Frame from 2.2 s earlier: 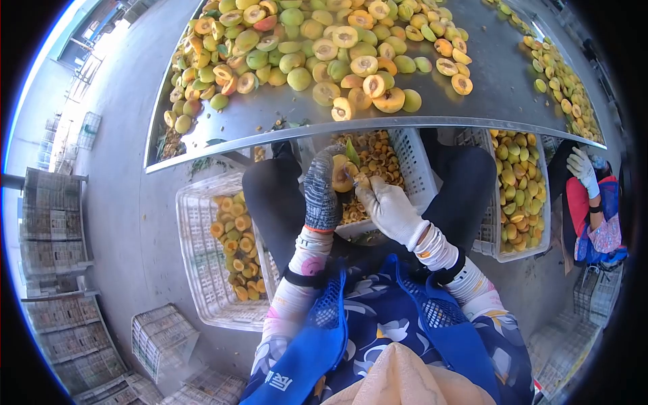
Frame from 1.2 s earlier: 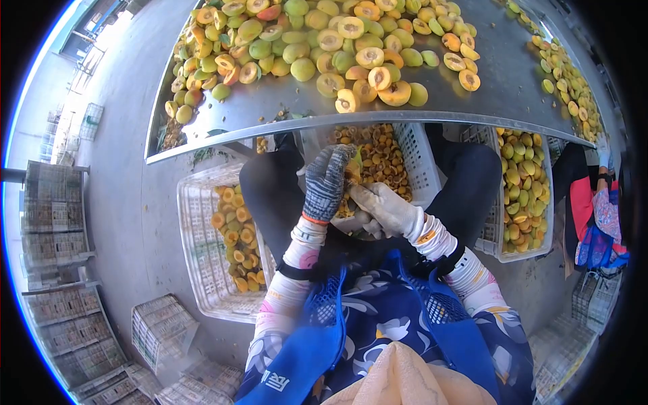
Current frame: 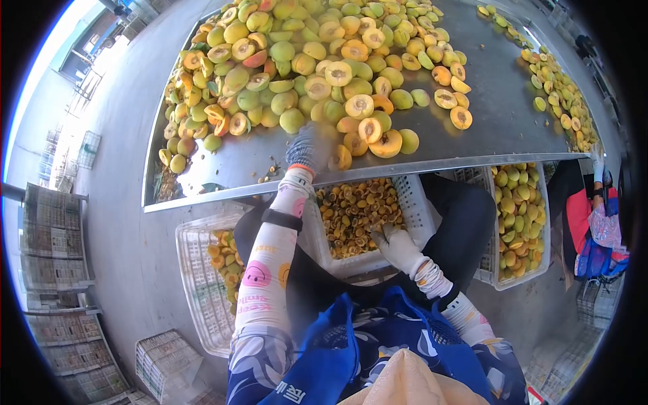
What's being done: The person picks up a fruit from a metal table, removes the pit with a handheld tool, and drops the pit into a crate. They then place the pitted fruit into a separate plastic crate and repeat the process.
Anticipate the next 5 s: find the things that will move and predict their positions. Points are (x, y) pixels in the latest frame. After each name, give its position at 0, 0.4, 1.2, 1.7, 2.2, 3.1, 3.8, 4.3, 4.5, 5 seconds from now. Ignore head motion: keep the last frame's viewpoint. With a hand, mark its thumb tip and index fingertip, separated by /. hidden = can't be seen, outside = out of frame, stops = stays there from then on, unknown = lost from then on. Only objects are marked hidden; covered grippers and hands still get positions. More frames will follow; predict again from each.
wooden-handled pitting tool: (377, 232) (368, 214) (355, 229) (361, 234) (342, 243) (338, 249) (348, 264) (348, 263) (347, 262) (360, 234)
yellow peach half: (324, 136) (310, 210) (323, 262) (319, 247) (326, 242) (327, 248) (344, 252) (344, 254) (339, 254) (228, 273)
left hand: (328, 140)/(310, 127) (283, 188)/(307, 183) (312, 233)/(317, 212) (294, 219)/(315, 201) (303, 205)/(322, 196) (320, 236)/(319, 223) (341, 227)/(347, 223) (346, 230)/(348, 218) (351, 238)/(351, 219) (225, 248)/(235, 233)
right hand: (373, 235)/(382, 234) (358, 231)/(367, 216) (345, 242)/(343, 238) (363, 245)/(370, 239) (344, 257)/(358, 247) (334, 262)/(344, 258) (347, 258)/(351, 278) (351, 253)/(353, 275) (354, 251)/(350, 276) (361, 243)/(363, 238)

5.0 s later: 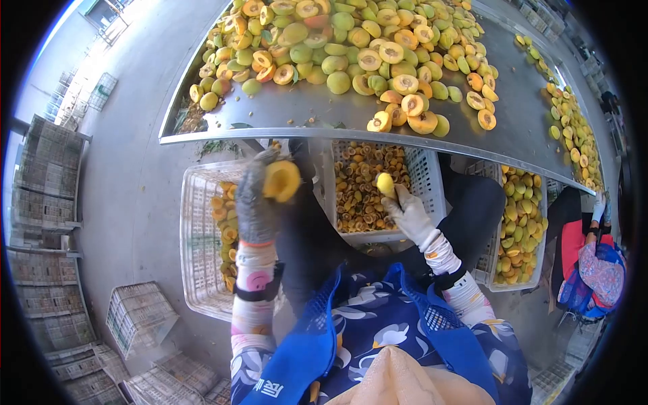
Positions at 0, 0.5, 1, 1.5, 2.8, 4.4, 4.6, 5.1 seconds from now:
wooden-handled pitting tool: (389, 194) (402, 206) (412, 183) (385, 193) (394, 203) (393, 211) (397, 201) (414, 201)
yellow peach half: (380, 123) (385, 122) (362, 149) (371, 181) (388, 193) hidden hidden hidden
orange-yellow peach half: (396, 114) (396, 114) (396, 114) (396, 114) (396, 114) (396, 114) (396, 114) (342, 117)
left hand: (266, 169)/(280, 157) (380, 122)/(365, 106) (339, 127)/(359, 132) (359, 165)/(367, 157) (387, 187)/(389, 172) (247, 177)/(242, 163) (376, 124)/(361, 107) (339, 100)/(352, 103)
right hand: (390, 202)/(389, 200) (400, 211)/(407, 209) (408, 198)/(409, 199) (382, 205)/(396, 201) (392, 205)/(391, 221) (392, 218)/(400, 217) (393, 205)/(403, 207) (411, 205)/(418, 206)

